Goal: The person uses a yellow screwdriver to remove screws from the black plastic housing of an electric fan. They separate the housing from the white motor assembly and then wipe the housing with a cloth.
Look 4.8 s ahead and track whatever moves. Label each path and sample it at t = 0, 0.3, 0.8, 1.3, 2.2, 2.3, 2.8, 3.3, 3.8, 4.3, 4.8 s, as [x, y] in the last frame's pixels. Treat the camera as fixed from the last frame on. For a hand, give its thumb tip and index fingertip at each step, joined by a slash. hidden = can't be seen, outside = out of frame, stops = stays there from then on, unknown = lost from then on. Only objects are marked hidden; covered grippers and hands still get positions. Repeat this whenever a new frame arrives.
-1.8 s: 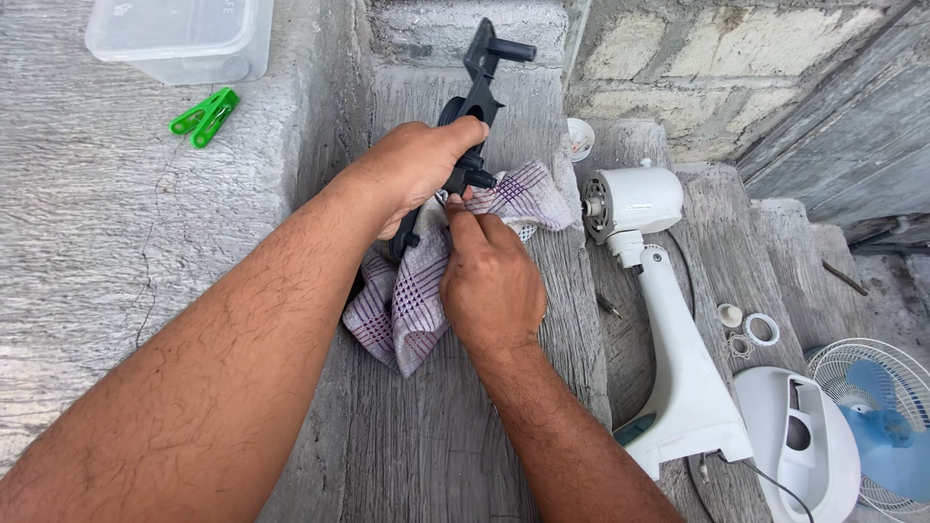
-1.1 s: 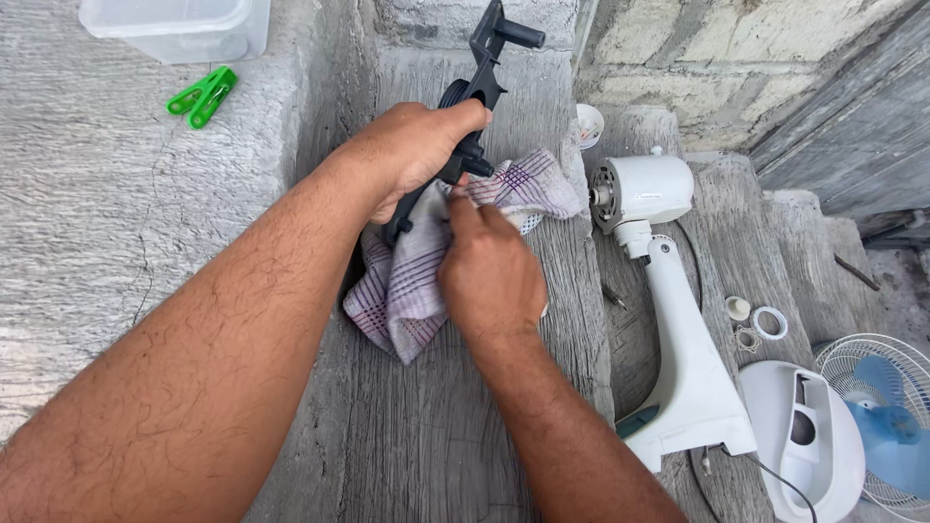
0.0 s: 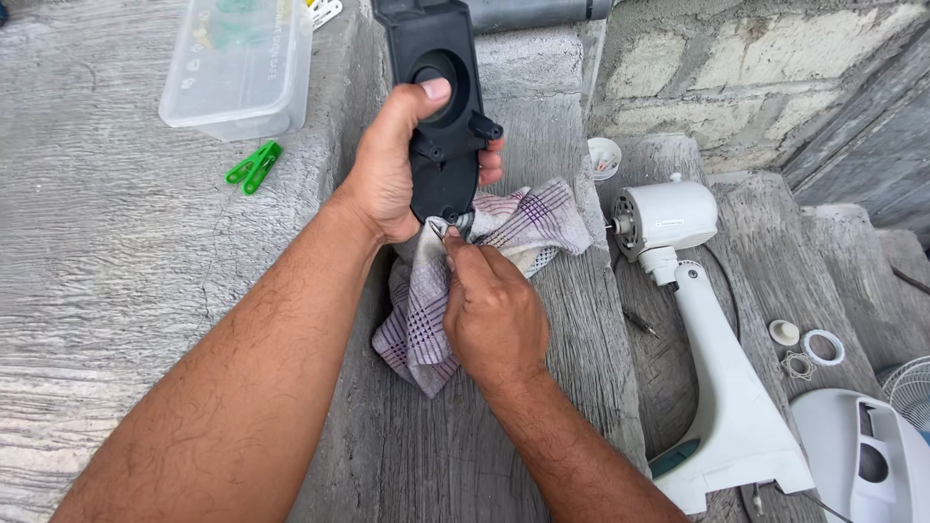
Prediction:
black plastic fan housing: [442, 113] [442, 116] [443, 109] [436, 103] [447, 143] [454, 139] [486, 129] [517, 156] [526, 139] [526, 139] [535, 142]
purple plaid cloth: [430, 285] [432, 287] [428, 291] [436, 289] [443, 296] [442, 295] [426, 305] [447, 311] [454, 313] [459, 304] [456, 312]
yellow screwdriver: hidden [454, 246] [454, 243] [461, 240] [471, 241] [473, 240] [453, 248] [494, 236] [499, 232] [521, 314] [511, 304]
left hand: [436, 88]/[485, 121] [442, 91]/[485, 124] [437, 85]/[479, 110] [426, 82]/[470, 104] [448, 103]/[486, 151] [452, 105]/[487, 146] [484, 143]/[515, 164] [498, 154]/[510, 193] [512, 165]/[523, 178] [511, 172]/[525, 192] [529, 185]/[526, 170]
right hand: [458, 266]/[450, 239] [464, 265]/[458, 241] [459, 251]/[458, 237] [462, 247]/[463, 236] [474, 249]/[471, 237] [473, 251]/[473, 239] [456, 261]/[453, 249] [496, 243]/[493, 233] [501, 236]/[494, 227] stops

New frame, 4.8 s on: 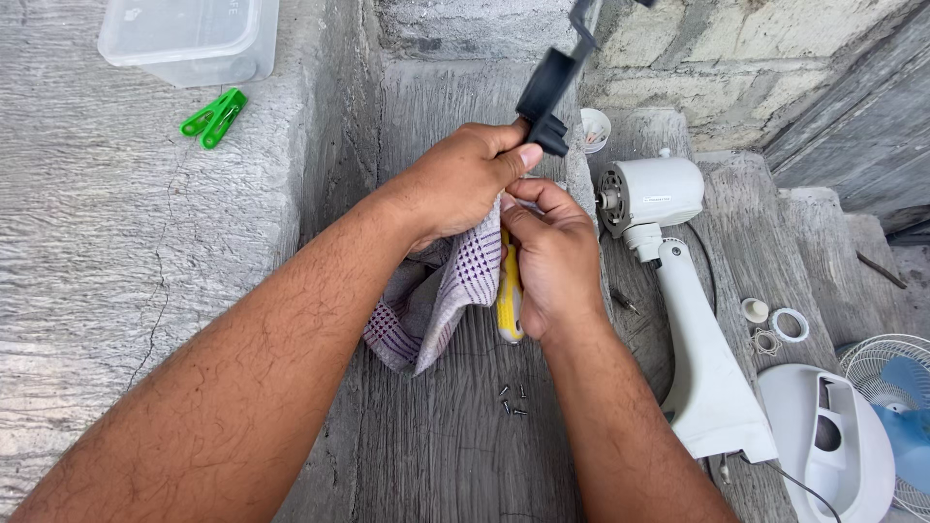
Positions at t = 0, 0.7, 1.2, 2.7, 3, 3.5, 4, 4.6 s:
black plastic fan housing: [545, 102] [508, 84] [492, 89] [479, 53] [473, 62] [469, 86] [499, 94] [527, 93]
purple plaid cloth: [450, 282] [465, 277] [451, 275] [449, 269] [444, 272] [444, 274] [460, 254] [469, 252]
yellow screwdriver: [509, 276] [528, 308] [529, 187] [540, 239] [527, 256] [476, 269] hidden hidden
left hand: [536, 149]/[531, 134] [494, 102]/[524, 119] [466, 102]/[489, 118] [442, 60]/[468, 79] [439, 63]/[465, 86] [435, 65]/[459, 87] [467, 80]/[484, 105] [513, 102]/[502, 140]
right hand: [504, 201]/[498, 190] [513, 208]/[505, 201] [533, 195]/[526, 176] [557, 244]/[546, 236] [544, 260]/[537, 254] [486, 272]/[488, 269] [526, 198]/[530, 196] [530, 189]/[532, 195]

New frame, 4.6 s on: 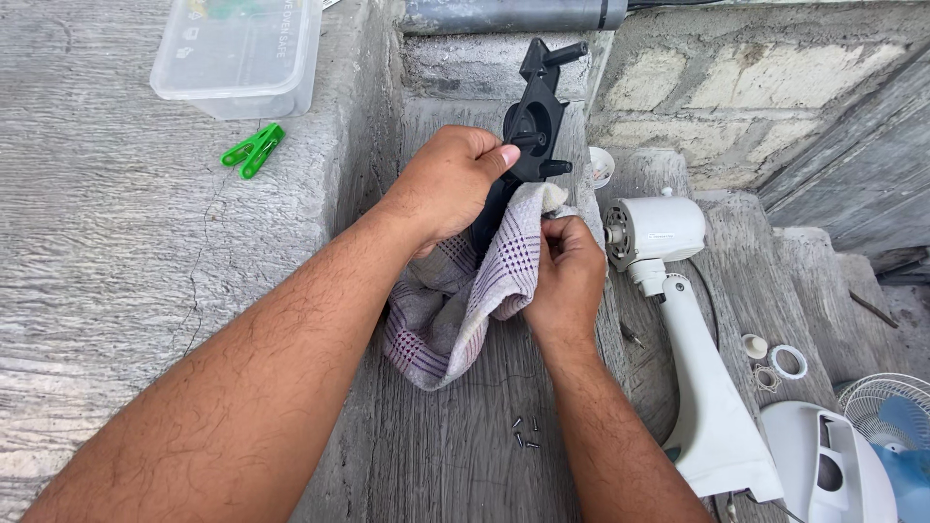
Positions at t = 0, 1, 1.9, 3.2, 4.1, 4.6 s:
black plastic fan housing: [529, 142] [558, 144] [542, 146] [495, 108] [519, 117] [513, 142]
purple plaid cloth: [472, 288] [478, 296] [467, 308] [486, 303] [485, 289] [468, 294]
left hand: [517, 151]/[506, 184] [546, 193]/[533, 203] [544, 223]/[511, 182] [473, 101]/[520, 147] [495, 111]/[521, 162] [518, 176]/[523, 166]
right hand: [531, 228]/[533, 234] [528, 231]/[535, 235] [523, 240]/[527, 246] [542, 240]/[540, 225] [560, 229]/[568, 216] [526, 234]/[533, 229]

